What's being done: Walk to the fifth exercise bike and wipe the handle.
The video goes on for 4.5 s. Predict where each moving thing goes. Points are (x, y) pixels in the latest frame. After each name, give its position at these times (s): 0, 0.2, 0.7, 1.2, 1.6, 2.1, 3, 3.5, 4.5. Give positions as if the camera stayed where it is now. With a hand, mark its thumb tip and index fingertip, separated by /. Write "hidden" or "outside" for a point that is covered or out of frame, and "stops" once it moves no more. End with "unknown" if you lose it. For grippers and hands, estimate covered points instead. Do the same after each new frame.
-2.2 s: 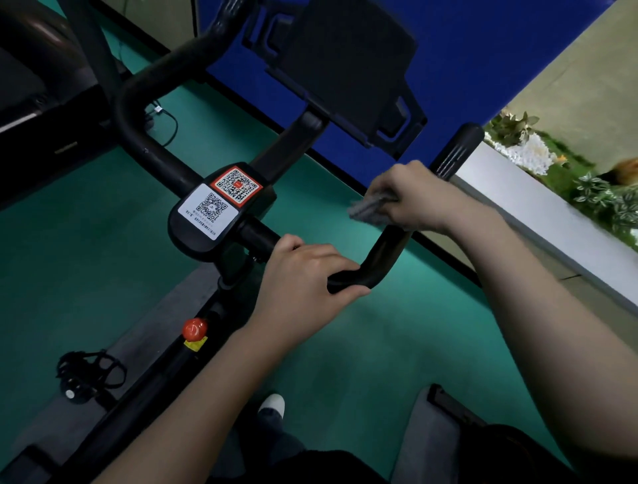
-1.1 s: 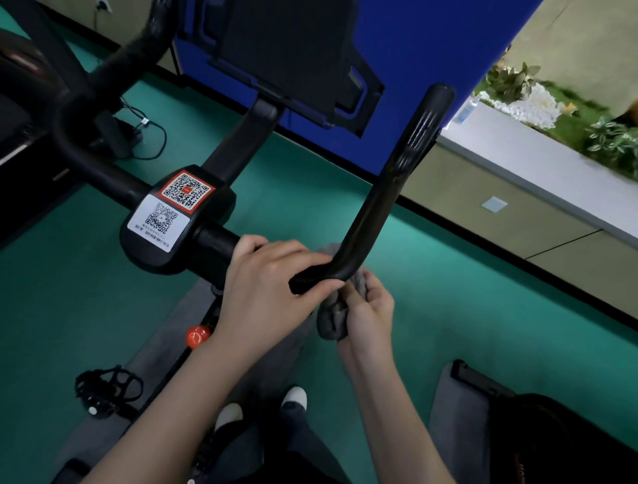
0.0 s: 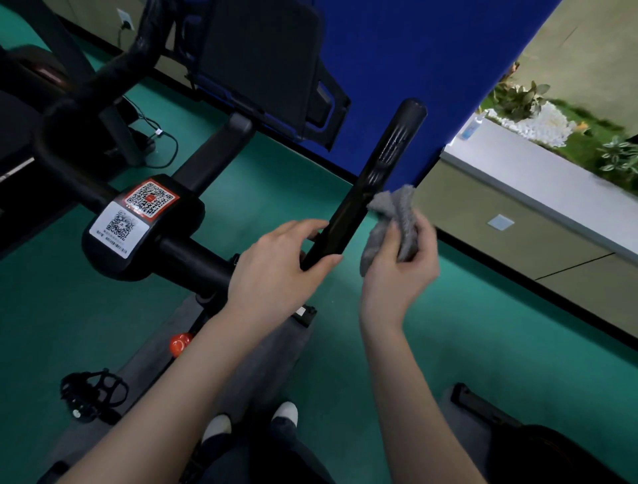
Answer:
gray cleaning cloth: (393, 224) (367, 222) (352, 201) (338, 197) (323, 206) (333, 195) (390, 166) (440, 155) (430, 134)
left hand: (339, 252)/(331, 220) (338, 254)/(330, 221) (339, 254)/(330, 222) (336, 258)/(330, 221) (333, 257)/(328, 221) (333, 253)/(328, 217) (367, 207)/(365, 172) (367, 208)/(374, 170) (367, 208)/(375, 168)
right hand: (394, 228)/(402, 208) (369, 232)/(371, 209) (360, 217)/(348, 193) (345, 208)/(329, 185) (336, 209)/(313, 196) (351, 193)/(328, 184) (402, 170)/(395, 151) (442, 156)/(453, 144) (432, 128)/(435, 115)

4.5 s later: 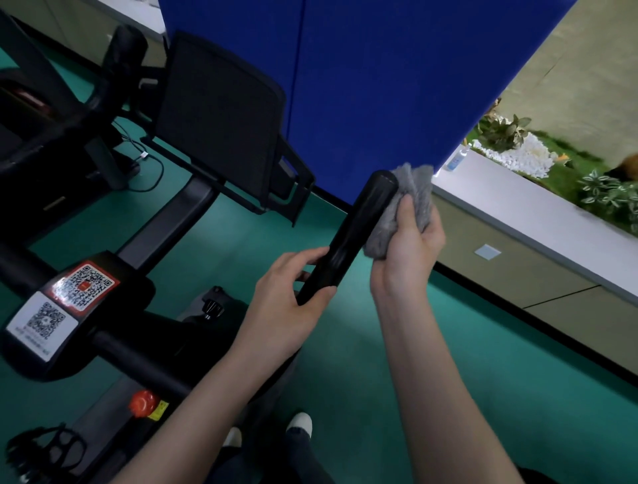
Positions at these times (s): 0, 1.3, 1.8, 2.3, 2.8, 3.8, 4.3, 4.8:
gray cleaning cloth: (402, 207) (388, 213) (366, 286) (403, 260) (351, 161) (317, 223) (304, 258) (430, 338)
left hand: (334, 287)/(340, 250) (332, 288)/(333, 248) (332, 287)/(334, 248) (332, 288)/(332, 248) (332, 286)/(330, 247) (330, 285)/(318, 264) (306, 302)/(297, 281) (309, 291)/(307, 260)
right hand: (405, 199)/(407, 188) (375, 193)/(368, 176) (352, 257)/(341, 244) (399, 252)/(396, 244) (370, 163)/(342, 158) (342, 210)/(321, 212) (312, 256)/(289, 254) (440, 327)/(433, 317)

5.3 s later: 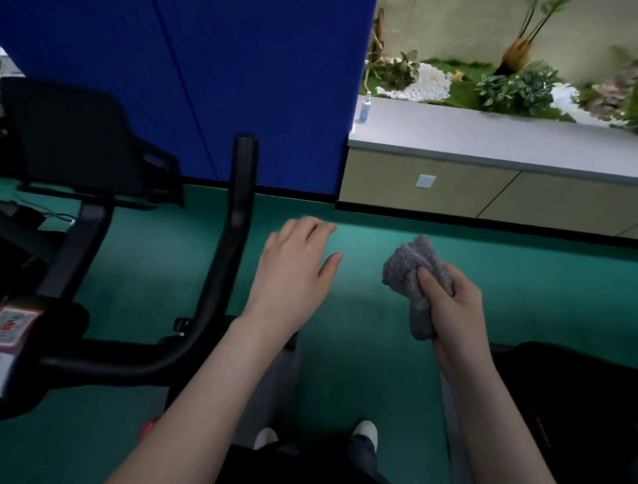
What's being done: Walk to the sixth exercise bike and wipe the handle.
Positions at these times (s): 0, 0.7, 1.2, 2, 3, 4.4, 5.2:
gray cleaning cloth: (416, 278) (558, 303) (488, 205) (425, 116) (303, 57) (94, 55) outside
left hand: (337, 251)/(328, 225) (469, 280)/(454, 251) (406, 217)/(392, 197) (367, 155)/(345, 148) (269, 107)/(247, 106) (104, 109)/(81, 123) outside
right hand: (418, 269)/(413, 267) (558, 297)/(559, 301) (488, 201)/(485, 201) (425, 113)/(426, 117) (301, 55)/(304, 55) (87, 54)/(82, 53) outside

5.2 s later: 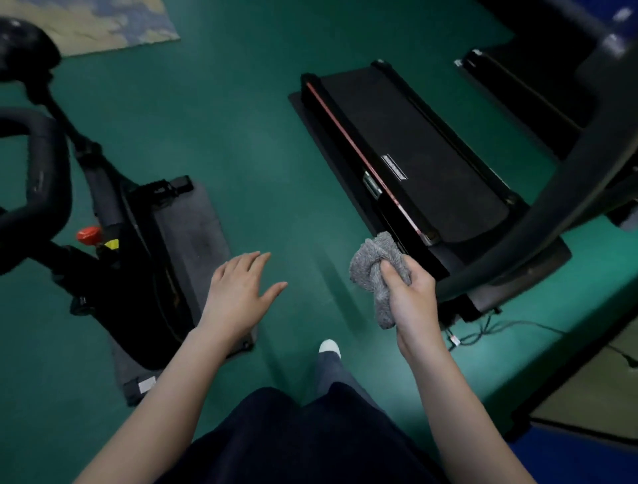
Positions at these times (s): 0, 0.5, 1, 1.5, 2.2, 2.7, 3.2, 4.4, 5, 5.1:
gray cleaning cloth: (379, 272) (381, 182) (295, 119) (208, 78) (128, 43) (38, 45) outside (42, 220) outside outside
left hand: (285, 280)/(266, 248) (292, 224)/(263, 206) (234, 162)/(204, 152) (171, 139)/(137, 140) (155, 128)/(123, 152) (162, 175)/(143, 212) (129, 222)/(127, 273) (25, 216)/(14, 234) (47, 207)/(33, 236) (45, 206)/(31, 235)
right hand: (383, 262)/(375, 260) (380, 176)/(375, 176) (295, 114)/(289, 112) (204, 73)/(199, 74) (120, 43)/(124, 40) (22, 43)/(21, 45) outside outside/(40, 225) outside outside

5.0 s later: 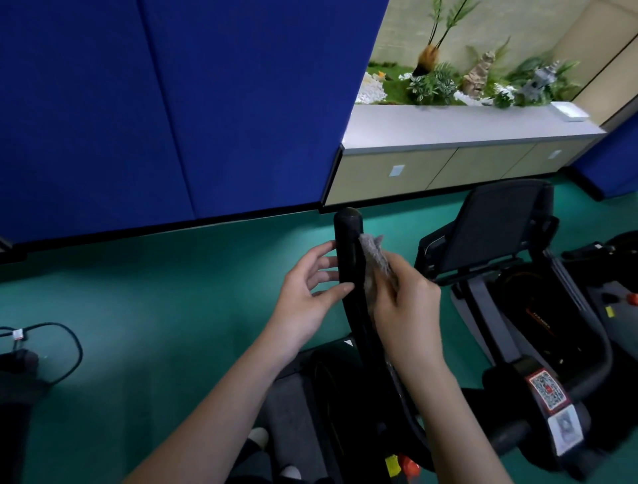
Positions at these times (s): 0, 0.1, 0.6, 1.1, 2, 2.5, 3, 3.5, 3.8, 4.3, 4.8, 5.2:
gray cleaning cloth: (376, 261) (385, 243) (375, 261) (361, 283) (327, 264) (321, 286) (330, 307) (358, 321) (397, 338) (386, 315) (390, 322) (394, 346)
left hand: (352, 286)/(341, 243) (352, 286)/(342, 242) (351, 288)/(342, 244) (347, 291)/(340, 249) (365, 314)/(348, 290) (368, 317)/(348, 295) (371, 349)/(352, 321) (377, 367)/(363, 337) (354, 344)/(345, 316) (361, 326)/(350, 285) (370, 335)/(363, 299) (364, 332)/(362, 300)
right hand: (379, 268)/(366, 254) (391, 249)/(379, 235) (374, 260)/(362, 255) (377, 298)/(364, 264) (342, 250)/(323, 252) (322, 272)/(304, 279) (328, 290)/(315, 299) (372, 320)/(347, 315) (401, 345)/(387, 326) (378, 312)/(368, 309) (377, 312)/(370, 315) (396, 354)/(384, 337)

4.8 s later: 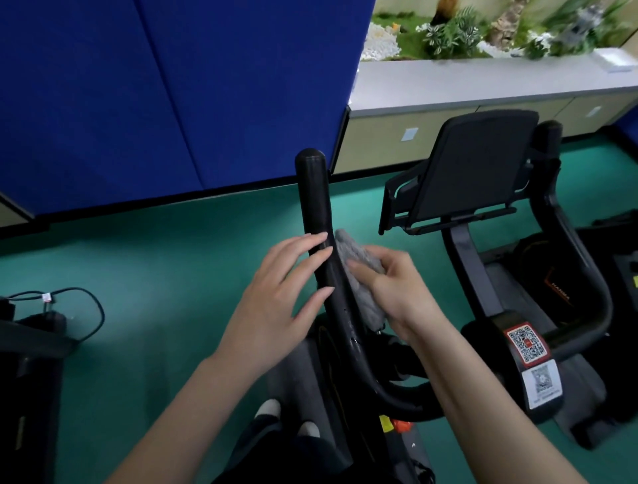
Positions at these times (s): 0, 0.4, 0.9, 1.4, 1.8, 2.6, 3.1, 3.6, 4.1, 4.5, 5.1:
gray cleaning cloth: (359, 271) (356, 293) (357, 325) (362, 355) (364, 288) (399, 358) (395, 399) (356, 393) (304, 346) (328, 403) (344, 422)
left hand: (331, 282)/(327, 246) (325, 279)/(326, 248) (327, 279)/(326, 248) (327, 278)/(326, 250) (334, 296)/(340, 270) (341, 294)/(338, 272) (332, 288)/(335, 269) (331, 288)/(335, 267) (331, 288)/(335, 267) (331, 289)/(335, 268) (340, 301)/(344, 281)
right hand: (346, 262)/(337, 264) (358, 302)/(345, 284) (359, 333)/(343, 316) (362, 355)/(351, 346) (357, 285)/(351, 294) (396, 358)/(402, 340) (396, 409)/(409, 399) (362, 411)/(375, 402) (330, 335)/(337, 331) (352, 391)/(363, 381) (360, 413)/(370, 401)

